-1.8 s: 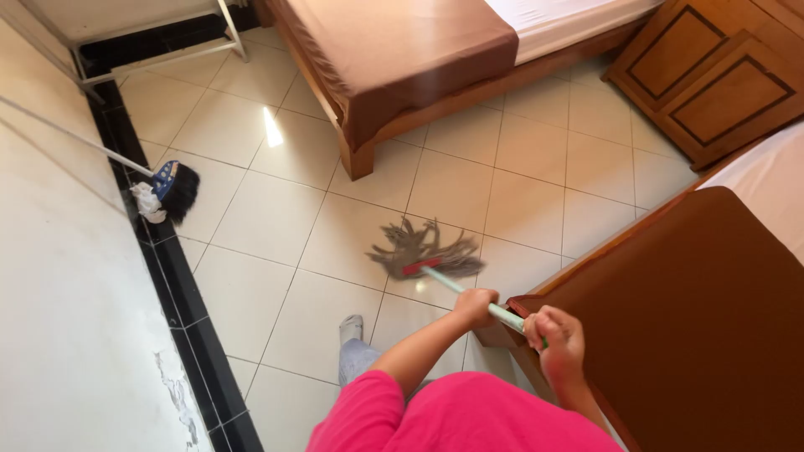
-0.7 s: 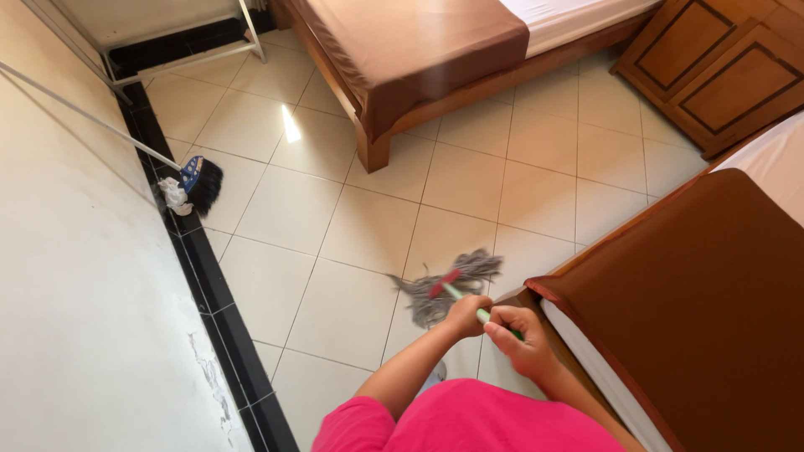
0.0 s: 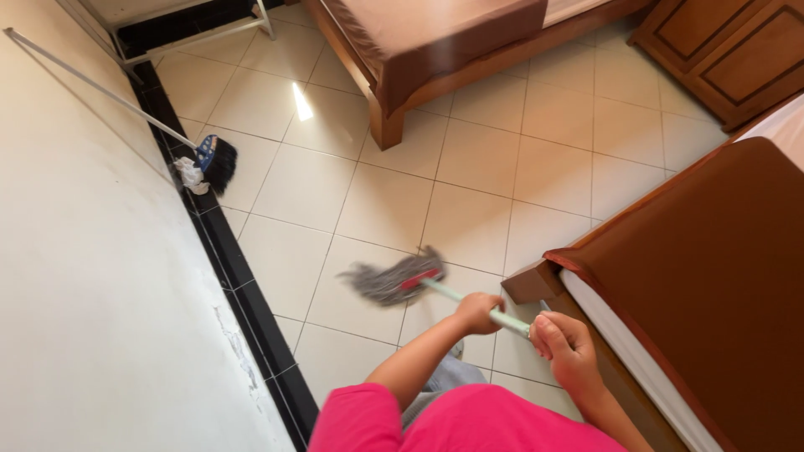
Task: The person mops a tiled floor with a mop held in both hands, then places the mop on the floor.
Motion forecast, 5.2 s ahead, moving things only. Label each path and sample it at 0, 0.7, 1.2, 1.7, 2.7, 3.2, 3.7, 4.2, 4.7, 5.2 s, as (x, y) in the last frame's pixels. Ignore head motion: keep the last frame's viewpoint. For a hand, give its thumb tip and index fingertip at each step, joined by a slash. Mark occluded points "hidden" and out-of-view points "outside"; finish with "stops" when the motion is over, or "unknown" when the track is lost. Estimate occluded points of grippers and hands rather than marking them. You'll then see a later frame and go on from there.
grey string mop with green handle: (423, 279) (354, 334) (468, 251) (431, 352) outside (657, 412) outside outside outside outside
left hand: (501, 321)/(500, 313) (460, 325)/(454, 324) (502, 309)/(499, 296) (516, 374)/(514, 364) outside outside outside outside outside outside
right hand: (544, 318)/(553, 345) (524, 296)/(531, 321) (507, 333)/(513, 350) (610, 361)/(612, 387) outside outside outside outside outside outside

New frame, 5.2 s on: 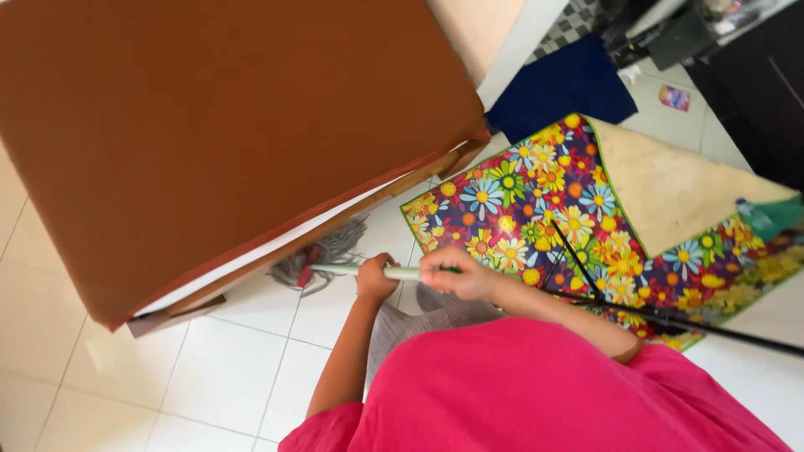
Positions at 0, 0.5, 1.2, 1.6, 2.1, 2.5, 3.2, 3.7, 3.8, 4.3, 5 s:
grey string mop with green handle: (313, 266) (386, 264) (250, 364) (356, 349) (246, 449) outside outside (299, 434) (325, 379) (343, 352) (381, 410)
left hand: (402, 266)/(393, 266) (484, 256)/(480, 242) (360, 294)/(350, 291) (421, 253)/(413, 246) (324, 330)/(318, 330) (317, 330)/(309, 328) (307, 369)/(304, 370) (326, 301)/(315, 298) (342, 261)/(331, 258) (342, 265)/(334, 266) (344, 313)/(344, 318)
right hand: (426, 278)/(431, 286) (532, 227)/(552, 247) (393, 307)/(400, 309) (369, 269)/(396, 270) (298, 369)/(336, 374) (270, 364)/(311, 367) outside/(288, 439) (285, 306)/(313, 305) (284, 281)/(315, 269) (313, 304)/(328, 292) (301, 368)/(321, 339)

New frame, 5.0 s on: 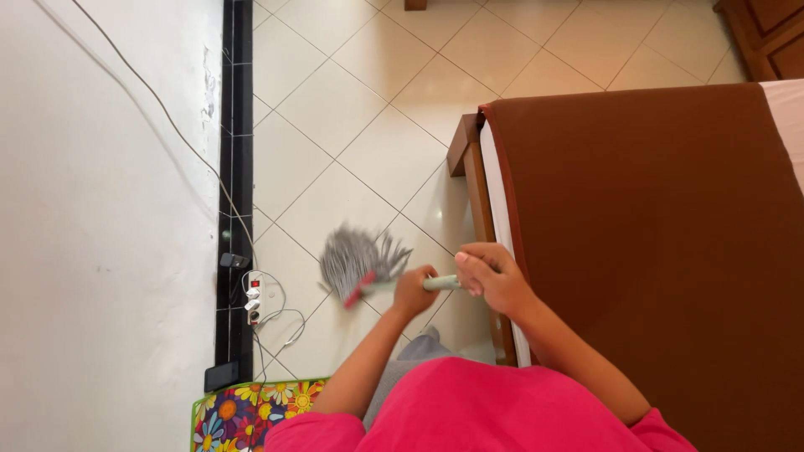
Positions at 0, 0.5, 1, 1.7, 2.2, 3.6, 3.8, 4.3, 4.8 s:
grey string mop with green handle: (363, 289) (344, 255) (370, 243) (355, 207) (242, 154) (286, 141) (370, 125) (292, 113) (343, 116)
left hand: (440, 284)/(435, 281) (425, 258)/(419, 256) (450, 276)/(453, 264) (435, 231)/(434, 228) (350, 201)/(345, 200) (385, 178)/(389, 173) (428, 172)/(432, 163) (369, 151)/(365, 154) (430, 153)/(432, 150)
right hand: (461, 255)/(475, 280) (454, 244)/(462, 270) (475, 265)/(486, 292) (435, 184)/(440, 203) (358, 175)/(360, 192) (389, 119)/(395, 141) (386, 115)/(395, 131) (351, 104)/(369, 115) (449, 72)/(458, 95)

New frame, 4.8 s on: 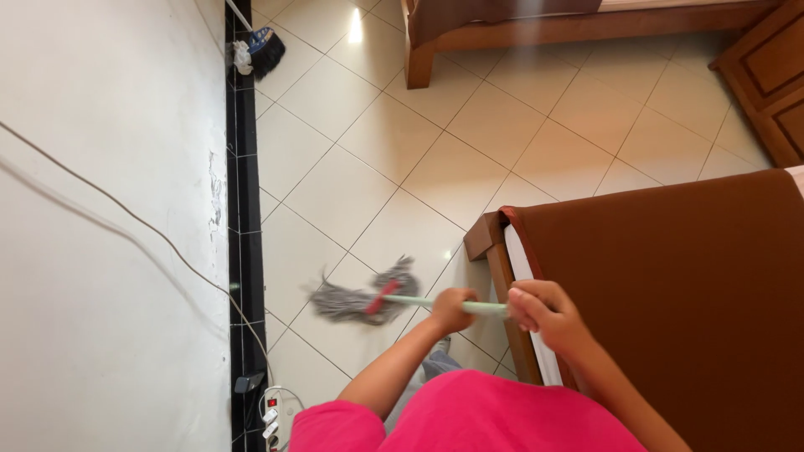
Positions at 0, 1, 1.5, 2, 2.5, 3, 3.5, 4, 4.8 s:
grey string mop with green handle: (384, 298) (315, 294) (432, 263) (251, 245) (403, 224) (265, 230) (303, 222) (327, 205) (371, 181)
left hand: (474, 309)/(475, 305) (408, 299)/(411, 290) (483, 270)/(480, 267) (349, 270)/(347, 262) (458, 247)/(459, 239) (355, 246)/(353, 245) (397, 236)/(399, 232) (390, 235)/(392, 227) (438, 198)/(441, 193)
right hand: (517, 291)/(529, 317) (455, 299)/(465, 310) (463, 259)/(478, 263) (364, 265)/(377, 277) (405, 211)/(425, 225) (358, 197)/(361, 229) (387, 177)/(398, 201) (347, 194)/(363, 212) (430, 138)/(445, 156)

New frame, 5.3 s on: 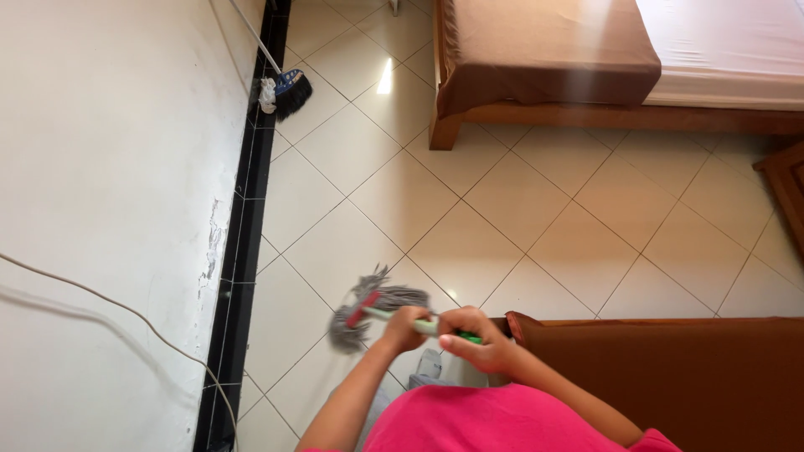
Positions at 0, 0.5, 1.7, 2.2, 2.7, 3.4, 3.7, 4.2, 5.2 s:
grey string mop with green handle: (366, 309) (331, 303) (364, 288) (482, 270) (286, 287) (412, 239) (282, 239) (238, 245) (236, 218)
left hand: (427, 331)/(428, 324) (428, 322)/(430, 318) (452, 303)/(457, 298) (510, 304)/(511, 296) (369, 315)/(367, 303) (452, 276)/(460, 269) (369, 267)/(368, 264) (353, 260)/(357, 256) (326, 254)/(325, 244)
right hand: (442, 340)/(455, 348) (484, 313)/(484, 323) (512, 297)/(513, 305) (505, 305)/(515, 312) (394, 335)/(409, 337) (396, 257)/(416, 263) (361, 241)/(367, 259) (364, 224)/(374, 248) (333, 244)/(344, 250)

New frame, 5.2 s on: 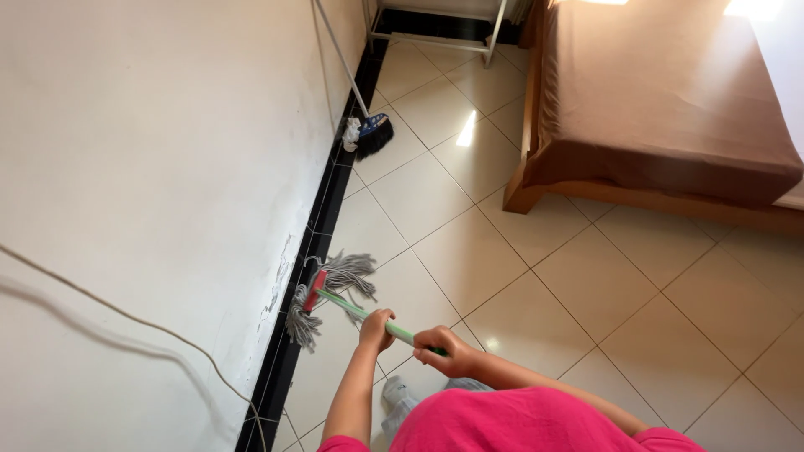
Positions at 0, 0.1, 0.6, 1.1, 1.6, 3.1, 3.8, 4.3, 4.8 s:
grey string mop with green handle: (318, 290) (323, 288) (524, 288) (393, 289) (390, 333) (274, 356) (318, 432) (345, 326) (356, 375)
left hand: (393, 328)/(393, 318) (407, 326)/(408, 314) (560, 303)/(561, 301) (458, 307)/(457, 301) (484, 301)/(486, 294) (357, 306)/(354, 302) (385, 301)/(381, 301) (408, 259)/(404, 259) (425, 284)/(421, 285)
right hand: (416, 352)/(425, 359) (442, 346)/(447, 352) (574, 277)/(582, 296) (520, 289)/(521, 312) (527, 271)/(542, 292) (322, 351)/(339, 356) (377, 248)/(398, 254) (433, 233)/(449, 232) (431, 201)/(448, 207)

